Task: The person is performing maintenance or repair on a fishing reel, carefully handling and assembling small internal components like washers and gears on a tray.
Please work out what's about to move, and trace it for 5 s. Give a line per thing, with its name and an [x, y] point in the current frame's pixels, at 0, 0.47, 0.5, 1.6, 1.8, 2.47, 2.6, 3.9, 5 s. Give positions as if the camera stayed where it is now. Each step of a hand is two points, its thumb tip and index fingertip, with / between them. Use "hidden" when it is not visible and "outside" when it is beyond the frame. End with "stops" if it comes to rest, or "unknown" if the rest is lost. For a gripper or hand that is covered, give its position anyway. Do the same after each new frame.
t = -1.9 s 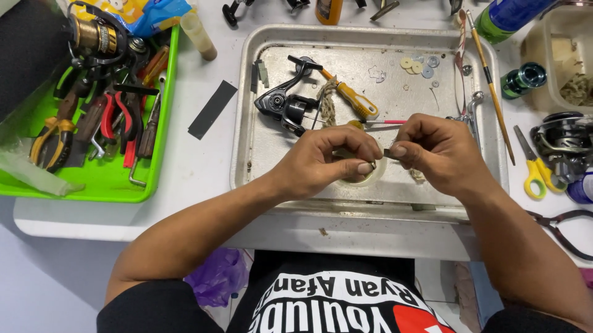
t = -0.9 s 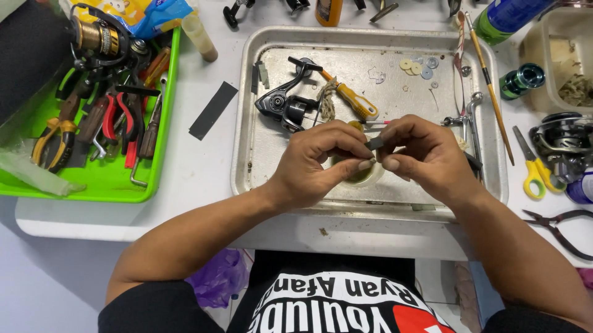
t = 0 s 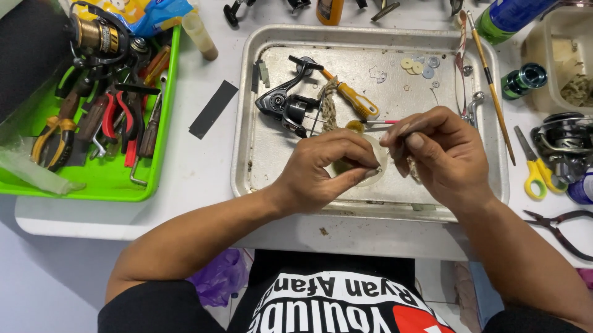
left hand: [374, 172]/[377, 165] [370, 164]/[372, 154] [370, 165]/[373, 155] [370, 166]/[371, 163] [371, 169]/[371, 166] [370, 179]/[368, 178] stops
right hand: [414, 141]/[407, 135] [387, 166]/[386, 155] [385, 167]/[385, 156] [384, 162]/[382, 157] [376, 166]/[378, 158] [375, 180]/[376, 166] [377, 181]/[381, 165] [372, 182]/[373, 162] [371, 179]/[370, 159]

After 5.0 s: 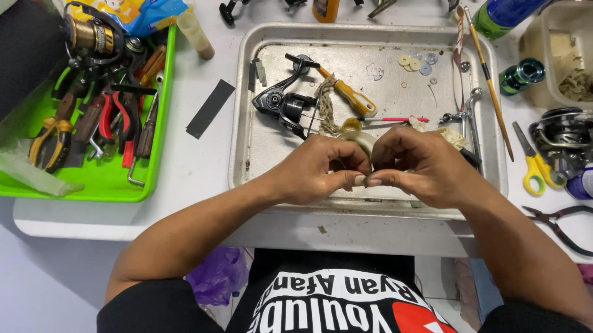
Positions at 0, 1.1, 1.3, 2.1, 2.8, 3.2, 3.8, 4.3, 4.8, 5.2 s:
small grey sandpaper piece: hidden [369, 178] [369, 178] hidden hidden [390, 148] [379, 168] [380, 144] [400, 175] [397, 181]
left hand: [368, 178]/[367, 175] [367, 176]/[366, 174] [368, 178]/[367, 175] [369, 177]/[367, 175] [368, 178]/[367, 175] [366, 174]/[368, 170] [364, 172]/[367, 169] [358, 154]/[350, 143] [353, 148]/[354, 134] [349, 156]/[340, 150]
right hand: [369, 177]/[368, 157] [370, 176]/[371, 157] [372, 174]/[374, 154] [370, 176]/[372, 156] [370, 176]/[372, 157] [396, 161]/[390, 139] [386, 168]/[388, 164] [386, 147]/[391, 141] [406, 174]/[406, 170] [379, 159]/[376, 140]

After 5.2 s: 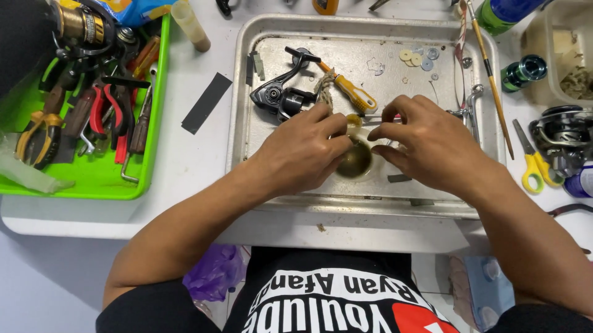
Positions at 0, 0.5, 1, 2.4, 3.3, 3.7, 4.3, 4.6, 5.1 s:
small dirty tissue wad: hidden hidden hidden [410, 155] [359, 127] [353, 134] [342, 137] [334, 145] [351, 138]
left hand: [346, 154]/[337, 148] [346, 146]/[337, 155] [343, 142]/[337, 144] [355, 154]/[351, 144] [359, 140]/[361, 133] [357, 146]/[360, 137] [358, 146]/[348, 126] [343, 151]/[355, 107] [358, 142]/[354, 132]
right hand: [377, 157]/[373, 137] [367, 163]/[366, 143] [367, 148]/[358, 137] [410, 154]/[413, 135] [377, 146]/[377, 133] [368, 149]/[379, 128] [365, 141]/[364, 131] [354, 153]/[355, 138] [368, 149]/[370, 132]

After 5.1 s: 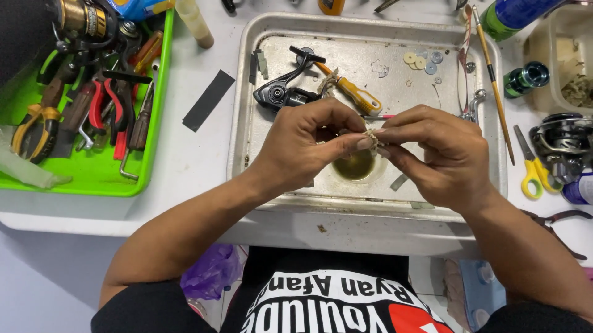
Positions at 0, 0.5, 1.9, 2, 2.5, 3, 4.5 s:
small dirty tissue wad: [374, 141] [369, 144] [368, 141] [368, 140] [363, 130] [346, 137] [344, 143]
left hand: [368, 143]/[363, 134] [370, 154]/[373, 146] [367, 140]/[363, 153] [366, 141]/[363, 150] [362, 129]/[365, 127] [346, 151]/[350, 124] [343, 146]/[341, 133]
right hand: [376, 151]/[380, 134] [369, 152]/[384, 128] [363, 147]/[378, 140] [364, 150]/[377, 137] [360, 147]/[377, 117] [358, 142]/[356, 135] [350, 149]/[349, 137]

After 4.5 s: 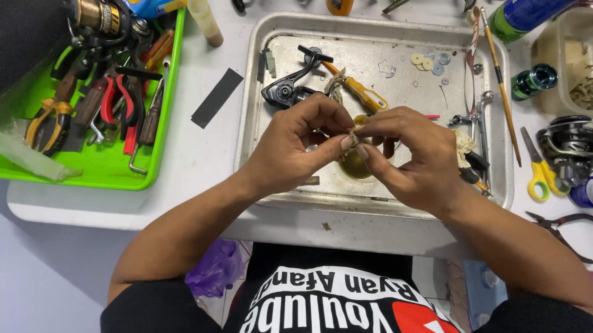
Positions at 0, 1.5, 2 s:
left hand: [352, 142]/[351, 129] [348, 140]/[350, 122] [279, 101]/[289, 97]
right hand: [358, 146]/[358, 134] [374, 131]/[364, 122] [418, 77]/[417, 75]

